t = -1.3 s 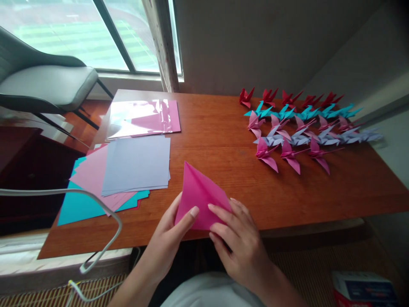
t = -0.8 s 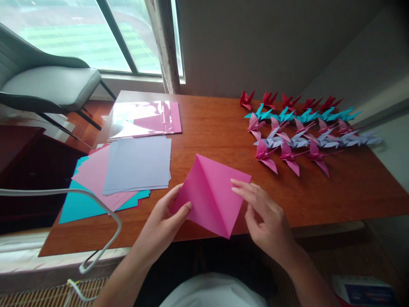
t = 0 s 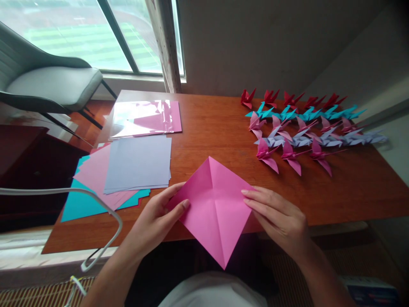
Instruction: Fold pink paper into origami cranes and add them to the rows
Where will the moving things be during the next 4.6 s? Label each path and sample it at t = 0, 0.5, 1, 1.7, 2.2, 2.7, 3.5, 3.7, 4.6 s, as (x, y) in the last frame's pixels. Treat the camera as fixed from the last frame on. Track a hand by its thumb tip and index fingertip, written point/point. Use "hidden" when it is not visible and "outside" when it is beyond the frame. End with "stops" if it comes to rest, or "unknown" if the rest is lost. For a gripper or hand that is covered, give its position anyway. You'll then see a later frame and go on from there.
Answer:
bright pink origami sheet: (215, 204) (218, 205) (222, 198) (220, 193) (219, 206) (219, 213) (223, 222) (223, 223) (224, 227)
left hand: (195, 199)/(194, 183) (192, 200)/(195, 189) (194, 199)/(196, 189) (201, 209)/(201, 190) (209, 210)/(211, 204) (215, 203)/(207, 214) (223, 205)/(216, 219) (224, 205)/(215, 220) (223, 206)/(224, 214)
right hand: (254, 209)/(242, 203) (252, 209)/(250, 210) (256, 198)/(257, 200) (253, 201)/(253, 200) (248, 206)/(244, 197) (239, 211)/(234, 201) (232, 204)/(229, 210) (232, 204)/(229, 210) (228, 206)/(228, 209)

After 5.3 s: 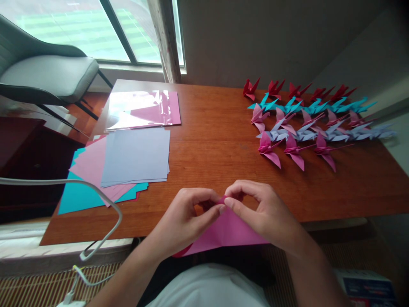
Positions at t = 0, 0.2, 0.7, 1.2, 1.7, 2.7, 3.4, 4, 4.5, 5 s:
bright pink origami sheet: (224, 229) (224, 231) (224, 231) (224, 231) (213, 215) (215, 217) (215, 216) (214, 214) (215, 210) (215, 196)
left hand: (225, 208)/(225, 216) (225, 208)/(226, 217) (225, 206)/(226, 216) (225, 206)/(225, 213) (213, 194)/(210, 200) (218, 196)/(212, 201) (219, 194)/(213, 200) (216, 192)/(213, 198) (216, 188)/(212, 193) (212, 178)/(210, 183)
right hand: (227, 200)/(228, 207) (228, 200)/(227, 208) (227, 201)/(227, 207) (227, 200)/(226, 205) (240, 200)/(241, 208) (238, 200)/(238, 207) (237, 199)/(239, 207) (236, 197)/(237, 205) (236, 195)/(238, 202) (234, 185)/(234, 190)

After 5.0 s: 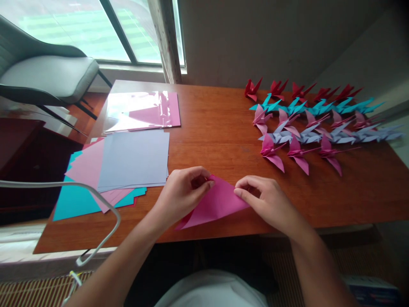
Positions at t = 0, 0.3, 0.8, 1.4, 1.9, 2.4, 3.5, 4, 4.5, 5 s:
bright pink origami sheet: (216, 202) (216, 194) (218, 194) (215, 198) (221, 195) (221, 187) (226, 190) (222, 188) (215, 191) (213, 191)
left hand: (212, 183)/(210, 188) (211, 173)/(210, 179) (212, 174)/(212, 175) (217, 176)/(218, 183) (211, 192)/(216, 195) (222, 203)/(225, 186) (218, 203)/(219, 191) (218, 205)/(223, 185) (187, 220)/(209, 191) (221, 244)/(223, 211)
right hand: (236, 190)/(236, 195) (235, 181)/(235, 187) (233, 181)/(235, 185) (229, 182)/(224, 186) (226, 188)/(223, 186) (227, 198)/(221, 183) (277, 194)/(269, 189) (228, 197)/(222, 183) stops

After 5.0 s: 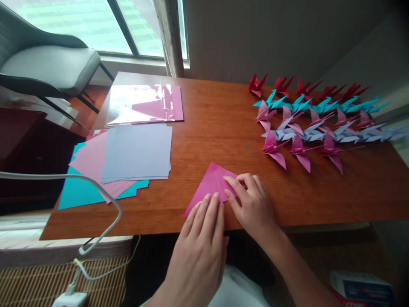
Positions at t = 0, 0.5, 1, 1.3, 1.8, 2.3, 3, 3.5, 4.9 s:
bright pink origami sheet: (214, 186) (216, 183) (216, 186) (217, 187) (217, 187) (217, 187) (217, 186) (220, 187) (222, 178)
left hand: (221, 237)/(224, 205) (239, 239)/(227, 199) (211, 244)/(208, 211) (205, 243)/(202, 213) (207, 242)/(202, 212) (207, 239)/(203, 212) (206, 239)/(204, 211) (208, 244)/(207, 211) (200, 169)/(207, 169)
right hand: (228, 191)/(224, 178) (245, 185)/(241, 173) (244, 184)/(241, 172) (244, 185)/(242, 172) (244, 184)/(241, 172) (244, 184)/(242, 172) (244, 184)/(242, 172) (245, 189)/(244, 184) (253, 203)/(247, 194)

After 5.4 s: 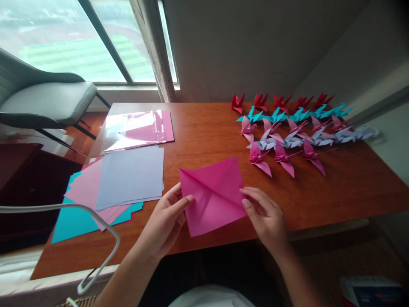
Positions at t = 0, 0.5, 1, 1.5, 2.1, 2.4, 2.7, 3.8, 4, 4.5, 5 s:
bright pink origami sheet: (213, 195) (218, 199) (217, 198) (219, 203) (216, 193) (212, 195) (208, 189) (211, 204) (213, 206) (215, 210) (214, 212)
left hand: (200, 194)/(199, 179) (205, 192)/(207, 180) (203, 191)/(207, 182) (206, 195)/(208, 187) (195, 198)/(198, 198) (185, 203)/(191, 201) (184, 208)/(193, 209) (193, 202)/(188, 187) (193, 203)/(194, 203) (189, 202)/(186, 202) (188, 203)/(184, 204)
right hand: (244, 201)/(240, 192) (242, 201)/(237, 197) (241, 200)/(236, 197) (240, 196)/(237, 194) (240, 192)/(240, 198) (243, 198)/(236, 199) (238, 201)/(233, 201) (237, 197)/(236, 184) (237, 197)/(237, 197) (243, 197)/(243, 197) (244, 199)/(243, 199)

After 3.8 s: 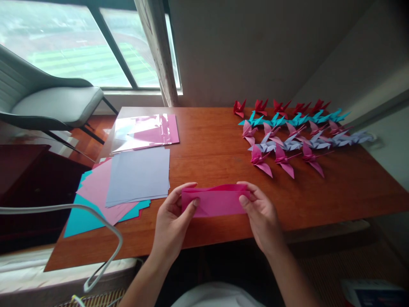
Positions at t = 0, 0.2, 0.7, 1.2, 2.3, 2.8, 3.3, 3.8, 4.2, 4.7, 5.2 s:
bright pink origami sheet: (215, 201) (217, 203) (219, 207) (218, 209) (223, 210) (221, 211) (220, 209) (215, 195) (214, 191) stops
left hand: (199, 199)/(193, 185) (199, 200)/(199, 200) (194, 199)/(192, 200) (194, 200)/(189, 202) (199, 203)/(197, 205) (198, 201)/(194, 206) (197, 199)/(195, 199) (195, 188)/(191, 187) (193, 182)/(192, 184) stops
right hand: (240, 195)/(239, 184) (240, 195)/(240, 195) (246, 195)/(245, 195) (247, 197)/(245, 197) (250, 197)/(252, 195) (248, 199)/(248, 198) (245, 195)/(245, 193) (240, 181)/(239, 183) (234, 179)/(233, 183) stops

